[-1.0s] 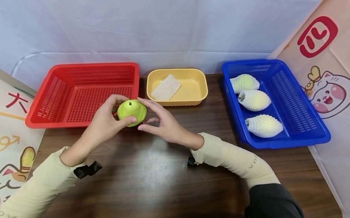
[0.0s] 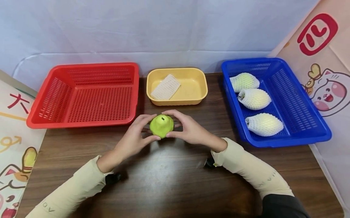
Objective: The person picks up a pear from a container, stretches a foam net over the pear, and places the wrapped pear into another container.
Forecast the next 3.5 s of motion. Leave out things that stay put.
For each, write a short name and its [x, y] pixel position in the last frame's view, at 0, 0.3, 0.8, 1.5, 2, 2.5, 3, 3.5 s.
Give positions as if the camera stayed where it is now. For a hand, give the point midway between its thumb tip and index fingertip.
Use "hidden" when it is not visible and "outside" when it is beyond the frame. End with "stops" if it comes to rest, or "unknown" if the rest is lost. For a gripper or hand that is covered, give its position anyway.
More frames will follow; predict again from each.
green pear: [162, 126] [172, 128] [183, 131] stops
left hand: [163, 126] [173, 129] [185, 131] stops
right hand: [168, 124] [178, 127] [188, 130] [190, 130] [194, 127] [200, 118] [196, 94] unknown

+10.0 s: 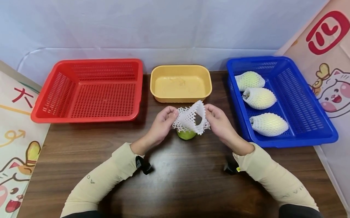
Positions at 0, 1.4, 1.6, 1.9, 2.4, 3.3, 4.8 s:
green pear: [187, 132] [187, 132] [187, 132] [187, 132] [186, 131] [186, 129] [187, 115]
white foam net sleeve: [191, 119] [189, 123] [189, 123] [189, 125] [187, 128] [186, 127] [186, 113]
left hand: [183, 114] [184, 121] [189, 125] [189, 127] [186, 131] [188, 129] [186, 116]
right hand: [205, 113] [196, 128] [196, 128] [196, 130] [195, 132] [194, 129] [196, 113]

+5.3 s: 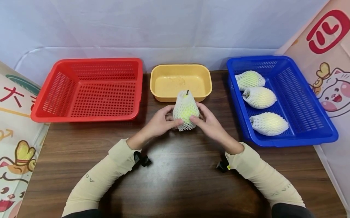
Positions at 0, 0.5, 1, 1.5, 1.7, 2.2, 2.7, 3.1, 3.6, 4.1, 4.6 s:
green pear: [186, 112] [188, 110] [186, 111] [188, 112] [189, 113] [187, 110] [187, 112] [187, 111] [188, 114] [188, 115] [196, 118]
white foam net sleeve: [186, 111] [188, 109] [186, 109] [188, 111] [188, 112] [187, 109] [187, 112] [187, 110] [188, 114] [188, 115] [196, 117]
left hand: [186, 115] [184, 109] [182, 111] [181, 110] [182, 112] [180, 110] [182, 112] [180, 110] [184, 115] [184, 117] [187, 114]
right hand: [195, 109] [199, 106] [199, 108] [198, 109] [197, 110] [201, 108] [198, 110] [199, 108] [193, 114] [192, 116] [200, 117]

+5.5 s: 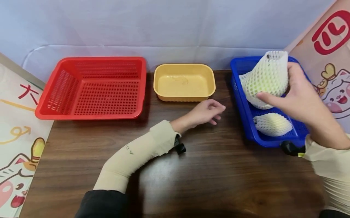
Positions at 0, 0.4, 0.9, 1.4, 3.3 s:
green pear: [266, 82] [293, 67] [293, 72] hidden hidden
white foam net sleeve: [266, 80] [293, 65] [293, 71] hidden hidden
left hand: [228, 109] [248, 117] [253, 122] [253, 122] [250, 122]
right hand: [272, 82] [296, 65] [298, 70] unknown

